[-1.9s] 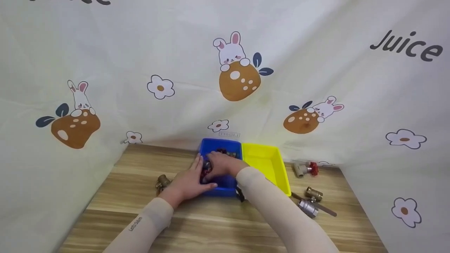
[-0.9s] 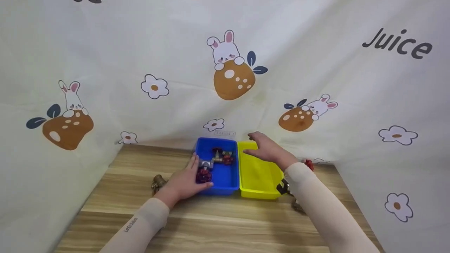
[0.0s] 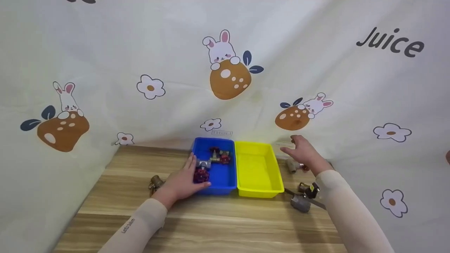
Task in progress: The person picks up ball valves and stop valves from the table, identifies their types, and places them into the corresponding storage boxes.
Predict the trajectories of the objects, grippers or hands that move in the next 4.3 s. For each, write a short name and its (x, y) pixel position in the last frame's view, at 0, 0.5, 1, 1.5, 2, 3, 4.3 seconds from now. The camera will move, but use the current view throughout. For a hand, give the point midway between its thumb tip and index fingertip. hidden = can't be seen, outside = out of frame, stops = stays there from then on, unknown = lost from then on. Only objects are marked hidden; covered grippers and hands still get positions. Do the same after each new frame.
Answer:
right hand: (283, 144) (301, 148) (305, 153) (300, 161) (293, 166) stops

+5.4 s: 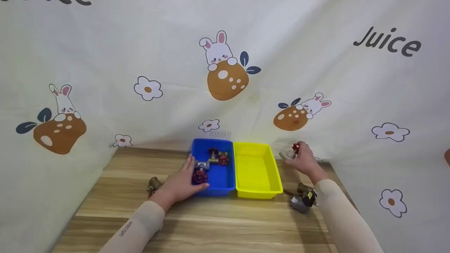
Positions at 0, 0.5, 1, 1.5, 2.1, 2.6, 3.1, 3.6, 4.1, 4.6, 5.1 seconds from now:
gray plastic stop valve with red handwheel: (290, 153) (286, 148) (278, 148) (268, 149) (254, 152) (245, 152) (233, 156) (225, 163) (221, 167) (219, 171) (216, 175)
right hand: (285, 154) (280, 150) (274, 152) (262, 152) (249, 154) (240, 155) (229, 159) (220, 165) (216, 170) (214, 172) (211, 172)

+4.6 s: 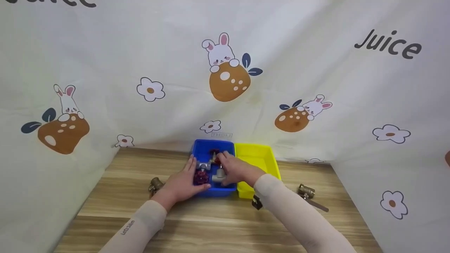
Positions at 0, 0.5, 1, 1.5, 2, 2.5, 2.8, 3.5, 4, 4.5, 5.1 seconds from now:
right hand: (215, 173) (213, 173) (212, 172) (210, 172) (210, 171) (215, 169) (218, 167) (239, 165) (270, 165) (293, 172) (299, 189)

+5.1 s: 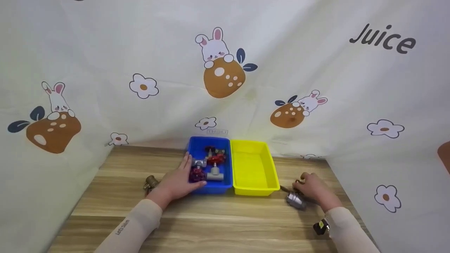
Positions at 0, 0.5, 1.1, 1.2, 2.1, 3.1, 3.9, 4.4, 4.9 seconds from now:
brass ball valve with lever: (298, 186) (297, 186) (300, 178) (300, 177) (292, 166) (275, 159) (266, 155) (260, 152) (257, 150)
right hand: (295, 184) (292, 187) (294, 182) (294, 180) (284, 169) (268, 163) (259, 160) (254, 156) (250, 154)

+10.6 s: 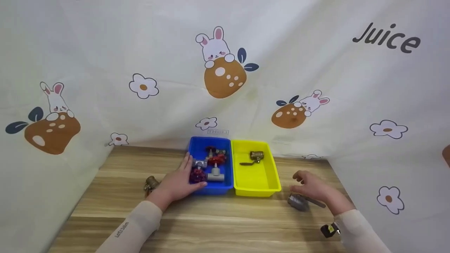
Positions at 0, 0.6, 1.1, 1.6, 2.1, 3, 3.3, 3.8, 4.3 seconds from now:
silver ball valve with lever: (298, 202) (298, 202) (294, 198) (293, 198) (293, 196) (294, 190) (297, 181) (293, 172) (281, 165)
right hand: (288, 186) (289, 191) (290, 203) (286, 203) (284, 202) (286, 195) (288, 185) (284, 175) (272, 170)

